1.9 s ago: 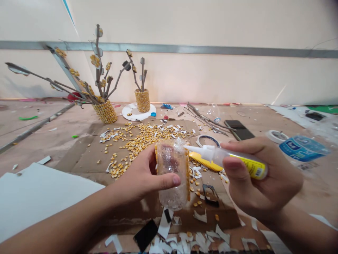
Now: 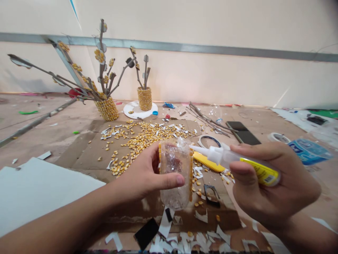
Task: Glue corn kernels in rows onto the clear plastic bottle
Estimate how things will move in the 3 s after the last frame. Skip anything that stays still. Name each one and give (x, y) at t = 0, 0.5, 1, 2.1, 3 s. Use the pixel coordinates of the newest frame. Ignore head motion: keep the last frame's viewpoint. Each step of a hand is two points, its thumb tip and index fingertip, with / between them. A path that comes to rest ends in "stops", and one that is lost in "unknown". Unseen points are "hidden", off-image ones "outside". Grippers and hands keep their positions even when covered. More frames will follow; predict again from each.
clear plastic bottle with corn kernel rows: (176, 175) (176, 174) (175, 172) (174, 172) (172, 168)
glue bottle with yellow label: (241, 165) (242, 166) (243, 168) (240, 175) (237, 183)
left hand: (189, 181)/(179, 152) (188, 181)/(178, 152) (187, 179)/(178, 152) (187, 181)/(176, 151) (179, 166)/(173, 147)
right hand: (224, 159)/(234, 154) (223, 160)/(235, 154) (224, 164)/(234, 155) (222, 173)/(232, 160) (217, 179)/(223, 167)

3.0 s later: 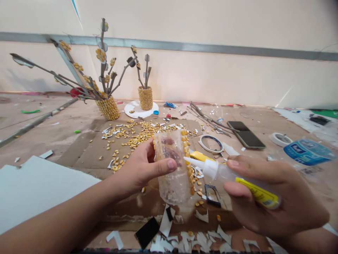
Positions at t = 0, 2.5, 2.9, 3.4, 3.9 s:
clear plastic bottle with corn kernel rows: (173, 167) (176, 178) (177, 180) (177, 183) (177, 184)
glue bottle with yellow label: (239, 182) (241, 183) (243, 179) (245, 175) (247, 174)
left hand: (180, 165)/(173, 146) (182, 167)/(182, 154) (185, 171)/(184, 156) (187, 174)/(185, 159) (187, 177)/(185, 158)
right hand: (218, 179)/(225, 167) (223, 183)/(220, 167) (226, 181)/(225, 165) (225, 177)/(230, 164) (228, 174)/(231, 163)

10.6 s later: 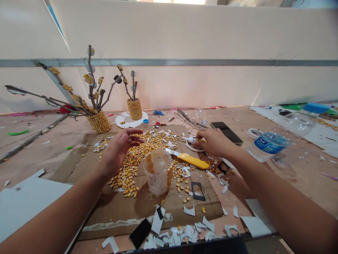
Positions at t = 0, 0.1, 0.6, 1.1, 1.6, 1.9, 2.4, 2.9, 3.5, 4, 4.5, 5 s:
yellow utility knife: (192, 161) (192, 161) (192, 161) (188, 159) (187, 151) (187, 150) (187, 151) (187, 153) (187, 152) (188, 152) (188, 152) (184, 144)
left hand: (128, 134)/(141, 133) (128, 133)/(140, 133) (138, 137)/(139, 138) (125, 160)/(131, 160) (125, 169)/(132, 170) (130, 165)/(136, 165) (132, 166)/(138, 169) (106, 176)/(110, 175) (111, 183)/(117, 183) (111, 182)/(117, 184) (116, 179)/(119, 181) (137, 142)/(131, 148)
right hand: (195, 141)/(198, 143) (196, 140)/(198, 144) (195, 139)/(194, 141) (183, 163)/(186, 162) (184, 156)/(187, 155) (184, 155)/(188, 155) (184, 156)/(186, 155) (183, 158)/(186, 156) (183, 158)/(186, 156) (183, 158)/(187, 156) (184, 157)/(187, 155) (180, 149)/(181, 146)

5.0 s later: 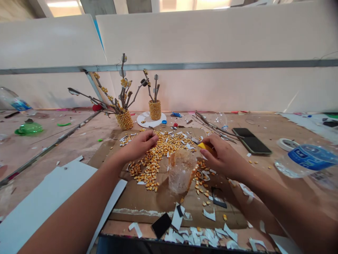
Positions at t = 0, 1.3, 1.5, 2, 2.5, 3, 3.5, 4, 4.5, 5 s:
clear plastic bottle with corn kernel rows: (182, 171) (182, 171) (182, 171) (182, 171) (182, 171) (182, 171) (182, 171) (183, 167) (172, 151) (171, 160)
yellow utility knife: (204, 146) (192, 149) (190, 150) (205, 139) hidden hidden (232, 158) (222, 163) (212, 154) (213, 159)
left hand: (160, 139)/(154, 144) (184, 146)/(178, 149) (184, 148)/(177, 149) (181, 143)/(175, 145) (184, 151)/(190, 152) (190, 167)/(197, 165) (181, 168)/(184, 172) (184, 162)/(187, 164) (170, 150)/(170, 152) (172, 150)/(168, 151)
right hand: (202, 150)/(202, 148) (193, 155)/(188, 151) (192, 157)/(187, 152) (198, 143)/(199, 141) (206, 155)/(207, 156) (207, 164)/(208, 164) (204, 161)/(204, 160) (204, 161)/(201, 160) (203, 157)/(205, 156) (194, 174)/(192, 176)

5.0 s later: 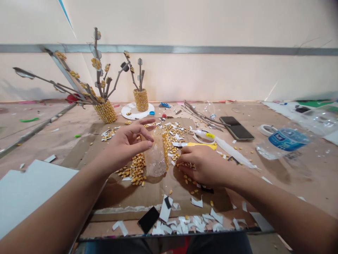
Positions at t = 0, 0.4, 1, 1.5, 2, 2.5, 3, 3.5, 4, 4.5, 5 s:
clear plastic bottle with corn kernel rows: (156, 154) (156, 153) (160, 158) (168, 175) (169, 179) (169, 181) (170, 182) (170, 184) (166, 181) (166, 181) (165, 174)
yellow utility knife: (201, 145) (201, 145) (201, 145) (201, 145) (201, 145) (201, 145) (201, 145) (201, 145) (201, 145) (201, 145) (193, 143)
yellow corn kernel: hidden hidden hidden (179, 147) (179, 154) (176, 157) (178, 156) (180, 155) hidden hidden hidden
left hand: (156, 143)/(151, 144) (157, 141)/(151, 144) (157, 143)/(149, 144) (165, 154)/(157, 154) (170, 158)/(162, 158) (171, 159)/(164, 160) (173, 160)/(166, 161) (173, 160)/(169, 162) (164, 155)/(163, 156) (167, 156)/(164, 156) (163, 153)/(160, 154)
right hand: (182, 166)/(180, 168) (180, 167)/(182, 170) (181, 160)/(181, 164) (183, 150)/(182, 154) (185, 156)/(181, 162) (185, 157)/(180, 142) (183, 154)/(187, 138) (179, 153)/(186, 135) (178, 144)/(177, 147) (173, 145)/(177, 156) (192, 145)/(190, 146)

